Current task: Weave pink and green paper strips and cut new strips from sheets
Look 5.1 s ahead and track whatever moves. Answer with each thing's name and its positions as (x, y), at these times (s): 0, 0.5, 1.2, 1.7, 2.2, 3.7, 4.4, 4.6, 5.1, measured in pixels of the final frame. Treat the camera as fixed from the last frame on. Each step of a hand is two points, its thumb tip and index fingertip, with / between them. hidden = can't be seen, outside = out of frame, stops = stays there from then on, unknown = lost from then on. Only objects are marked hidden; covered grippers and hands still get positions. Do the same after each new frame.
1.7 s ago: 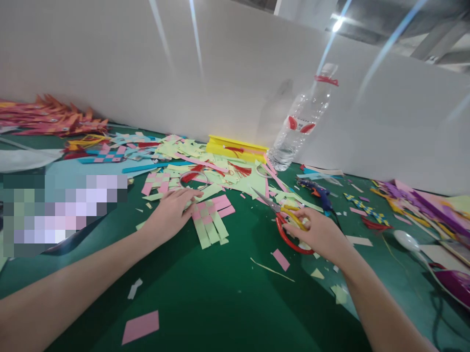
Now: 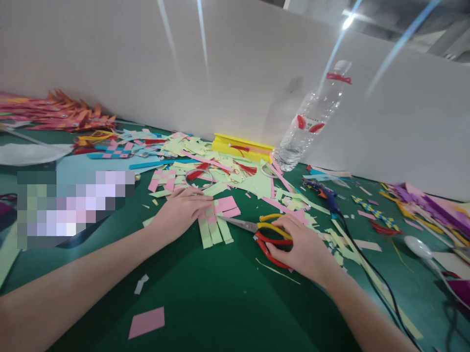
red and yellow scissors: (262, 231) (264, 235) (270, 230) (266, 229) (269, 234) (272, 232) (286, 215) stops
left hand: (201, 206)/(213, 208) (202, 207)/(213, 207) (201, 207)/(212, 207) (201, 206)/(212, 207) (202, 206)/(213, 206) (202, 207)/(212, 207) (212, 215)/(212, 202) (212, 216)/(211, 200) (212, 208)/(213, 188)
right hand: (270, 243)/(271, 230) (274, 249)/(274, 238) (279, 243)/(277, 230) (274, 241)/(271, 228) (282, 246)/(273, 230) (284, 239)/(275, 222) (288, 219)/(294, 218) stops

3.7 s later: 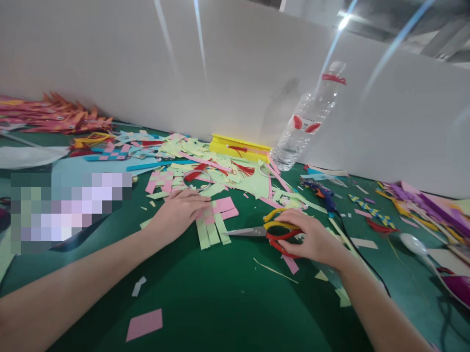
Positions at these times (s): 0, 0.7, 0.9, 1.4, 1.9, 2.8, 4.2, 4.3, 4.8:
red and yellow scissors: (269, 232) (284, 215) (285, 216) (285, 216) (286, 212) (295, 221) stops
pink and green paper weave: (211, 216) (211, 216) (211, 218) (209, 215) (205, 206) (199, 198) (216, 211) (213, 209) (207, 198)
left hand: (200, 207)/(210, 208) (210, 215)/(210, 203) (210, 217)/(209, 201) (210, 209)/(210, 188) (205, 195)/(202, 186) (196, 184)/(192, 177) (209, 200)/(205, 193) (207, 197)/(203, 191) (197, 189)/(194, 184)
right hand: (281, 239)/(272, 222) (285, 218)/(292, 217) (284, 218)/(292, 217) (284, 219)/(292, 217) (280, 212)/(282, 197) (264, 203)/(259, 206) (247, 222)/(246, 227) (253, 216)/(252, 221) (256, 211)/(257, 217)

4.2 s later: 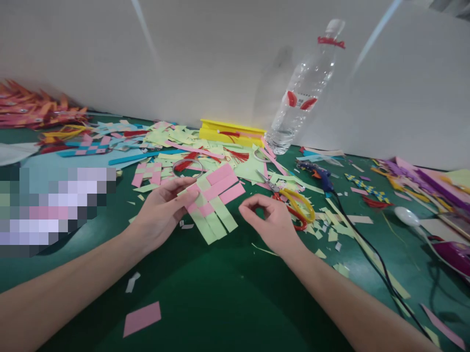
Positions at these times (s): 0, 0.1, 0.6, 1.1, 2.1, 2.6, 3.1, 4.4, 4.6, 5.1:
pink and green paper weave: (208, 199) (204, 197) (197, 187) (200, 190) (208, 195) (214, 199) (220, 216) (228, 246) (227, 247) (222, 245)
left hand: (199, 188)/(194, 181) (196, 186)/(192, 180) (185, 178)/(182, 173) (187, 181)/(184, 175) (195, 186)/(193, 181) (202, 191)/(204, 190) (217, 208)/(216, 218) (219, 230)/(223, 237) (219, 230)/(220, 235) (217, 231)/(224, 228)
right hand: (241, 209)/(241, 213) (248, 202)/(247, 206) (251, 196)/(252, 203) (247, 202)/(247, 208) (226, 219)/(232, 198) (227, 219)/(228, 215) (247, 204)/(245, 195) (230, 236)/(231, 235) (229, 235)/(230, 234) (229, 249)/(230, 243)

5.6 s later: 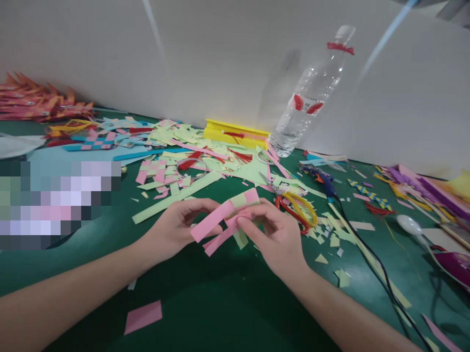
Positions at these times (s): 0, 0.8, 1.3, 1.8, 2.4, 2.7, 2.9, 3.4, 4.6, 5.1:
pink and green paper weave: (234, 216) (232, 217) (231, 220) (231, 220) (234, 220) (234, 219) (233, 220) (233, 221) (236, 206) (235, 207)
left hand: (225, 229)/(229, 219) (228, 227)/(225, 227) (226, 223)/(223, 228) (226, 222)/(215, 230) (224, 220)/(217, 223) (222, 218)/(216, 225) (222, 220)/(218, 224) (223, 217)/(219, 225) (213, 201)/(210, 185) (214, 205)/(210, 194)
right hand: (240, 220)/(238, 219) (236, 227)/(234, 225) (236, 227)/(235, 225) (233, 223)/(242, 207) (236, 219)/(236, 212) (235, 219)/(237, 211) (234, 221)/(236, 214) (237, 216)/(235, 221) (243, 208)/(244, 200) (246, 205)/(247, 199)

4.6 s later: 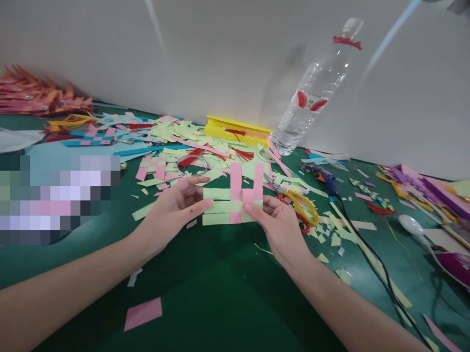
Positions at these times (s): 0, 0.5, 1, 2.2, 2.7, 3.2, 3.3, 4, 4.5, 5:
pink and green paper weave: (237, 203) (237, 204) (224, 216) (245, 198) (220, 207) (225, 205) (225, 206) (231, 225) (227, 235) (227, 236)
left hand: (214, 199)/(211, 182) (215, 202)/(211, 192) (226, 218)/(222, 213) (228, 228)/(230, 213) (225, 216)/(225, 218) (226, 219)/(226, 218) (226, 218)/(224, 218) (229, 228)/(224, 233) (228, 225)/(217, 230) (227, 230)/(221, 233)
right hand: (244, 206)/(245, 198) (248, 202)/(248, 196) (236, 217)/(235, 208) (246, 203)/(250, 199) (233, 221)/(235, 206) (237, 213)/(240, 215) (237, 213)/(239, 214) (239, 215)/(235, 200) (227, 227)/(224, 221) (226, 228)/(220, 219)

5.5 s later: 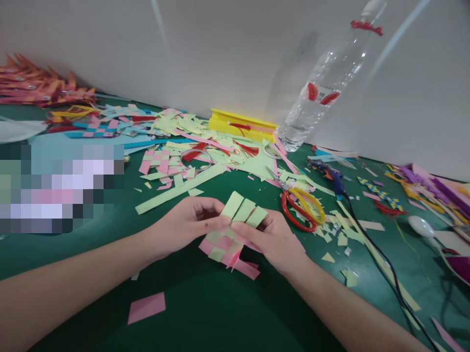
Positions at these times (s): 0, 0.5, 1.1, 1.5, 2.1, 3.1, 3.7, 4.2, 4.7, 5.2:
left hand: (233, 221)/(229, 225) (233, 219)/(230, 225) (234, 232)/(229, 231) (234, 222)/(232, 228) (237, 222)/(239, 228) (236, 226)/(228, 228) (233, 218)/(228, 210) (231, 221)/(230, 222) (232, 223)/(230, 230) (228, 223)/(233, 229)
right hand: (231, 224)/(227, 223) (232, 226)/(231, 227) (231, 229)/(226, 225) (233, 229)/(235, 232) (235, 228)/(232, 233) (245, 210)/(246, 219) (242, 218)/(240, 213) (238, 222)/(238, 225) stops

